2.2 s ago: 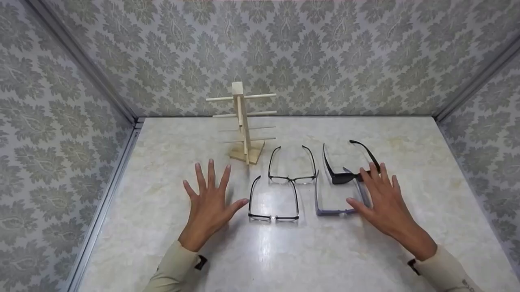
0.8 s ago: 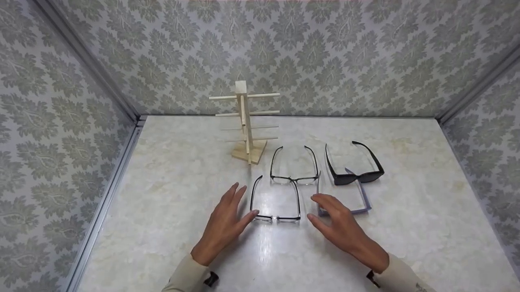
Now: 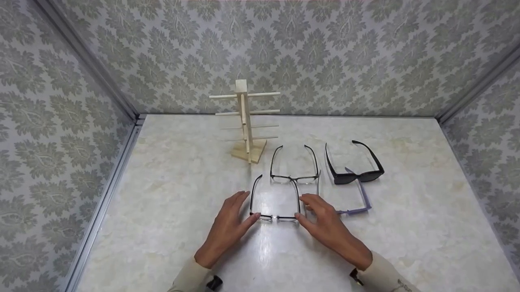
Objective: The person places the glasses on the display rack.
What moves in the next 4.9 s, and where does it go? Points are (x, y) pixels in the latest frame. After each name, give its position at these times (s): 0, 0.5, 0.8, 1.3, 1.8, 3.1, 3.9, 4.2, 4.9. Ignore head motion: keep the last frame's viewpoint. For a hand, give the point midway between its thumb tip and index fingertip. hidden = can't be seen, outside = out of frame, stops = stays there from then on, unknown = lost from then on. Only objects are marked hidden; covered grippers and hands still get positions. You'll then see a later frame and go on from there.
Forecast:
black-framed eyeglasses: (275, 217) (275, 217) (275, 217) (275, 219) (275, 228) (265, 218) (258, 205) (256, 200) (255, 191)
left hand: (249, 201) (253, 203) (253, 205) (254, 207) (255, 214) (242, 206) (236, 194) (234, 190) (233, 182)
right hand: (293, 205) (289, 207) (287, 208) (287, 210) (288, 220) (281, 206) (274, 192) (272, 188) (270, 179)

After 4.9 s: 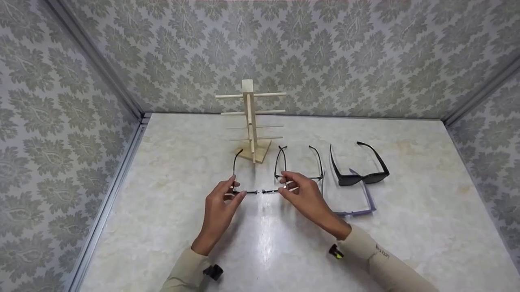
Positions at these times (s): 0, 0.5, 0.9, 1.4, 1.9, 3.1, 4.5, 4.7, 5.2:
black-framed eyeglasses: (259, 191) (259, 184) (258, 177) (256, 170) (255, 162) stops
left hand: (237, 182) (236, 174) (236, 168) (235, 161) (234, 153) (232, 150) (235, 170) (239, 172) (251, 177)
right hand: (274, 179) (274, 171) (273, 165) (271, 160) (269, 151) (268, 148) (300, 160) (305, 163) (316, 167)

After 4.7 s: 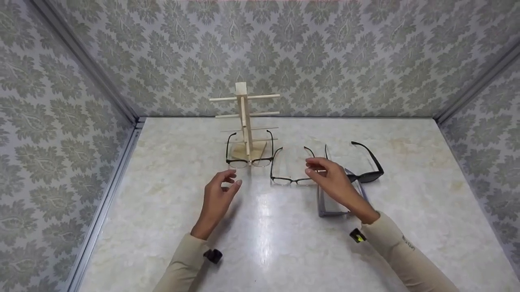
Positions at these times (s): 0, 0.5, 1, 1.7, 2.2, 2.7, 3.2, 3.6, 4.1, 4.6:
thin dark-framed eyeglasses: (293, 180) (293, 180) (293, 180) (294, 180) (294, 180) (295, 180) (297, 179) (297, 178) (292, 180) (281, 180)
left hand: (235, 174) (247, 179) (255, 179) (267, 175) (272, 175) (272, 174) (274, 170) (272, 169) (267, 169) (255, 169)
right hand: (301, 164) (311, 167) (314, 171) (311, 175) (309, 175) (312, 175) (315, 171) (315, 170) (310, 169) (300, 169)

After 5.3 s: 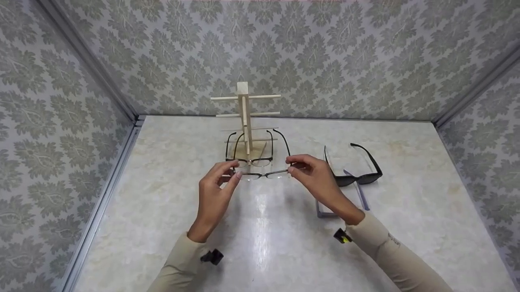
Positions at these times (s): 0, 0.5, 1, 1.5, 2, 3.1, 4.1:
thin dark-framed eyeglasses: (263, 174) (257, 169) (253, 162) (251, 157) (249, 153) (249, 149) (248, 148)
left hand: (237, 166) (231, 161) (227, 153) (225, 149) (223, 143) (223, 140) (219, 153)
right hand: (282, 162) (275, 157) (271, 150) (268, 147) (266, 142) (265, 139) (293, 147)

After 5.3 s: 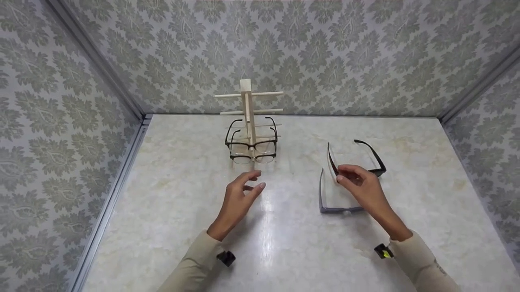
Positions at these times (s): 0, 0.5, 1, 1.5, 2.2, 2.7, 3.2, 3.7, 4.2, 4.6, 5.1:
purple-framed eyeglasses: (346, 210) (346, 210) (346, 210) (346, 210) (346, 210) (346, 210) (345, 210) (345, 216) (343, 224) (335, 227) (318, 225)
left hand: (259, 177) (276, 185) (286, 191) (301, 195) (312, 197) (318, 198) (319, 200) (319, 205) (318, 210) (310, 212) (294, 210)
right hand: (332, 172) (352, 179) (361, 187) (361, 192) (362, 193) (361, 194) (359, 198) (359, 203) (359, 213) (350, 217) (334, 215)

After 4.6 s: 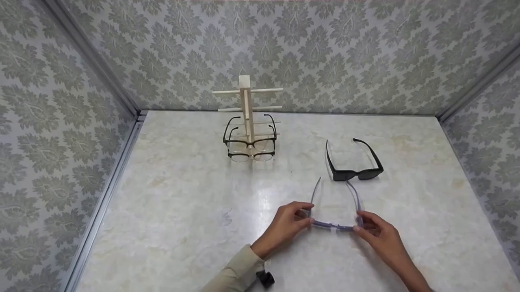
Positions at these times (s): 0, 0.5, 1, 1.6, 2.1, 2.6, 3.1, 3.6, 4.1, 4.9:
purple-framed eyeglasses: (334, 226) (317, 224) (309, 217) (306, 208) (304, 201) (302, 195) (300, 191) (295, 187) (289, 185) (277, 182)
left hand: (309, 211) (292, 209) (284, 202) (280, 195) (279, 187) (277, 182) (273, 178) (268, 176) (261, 173) (247, 171)
right hand: (349, 216) (332, 214) (325, 209) (322, 199) (321, 190) (320, 184) (319, 179) (315, 175) (310, 172) (298, 169)

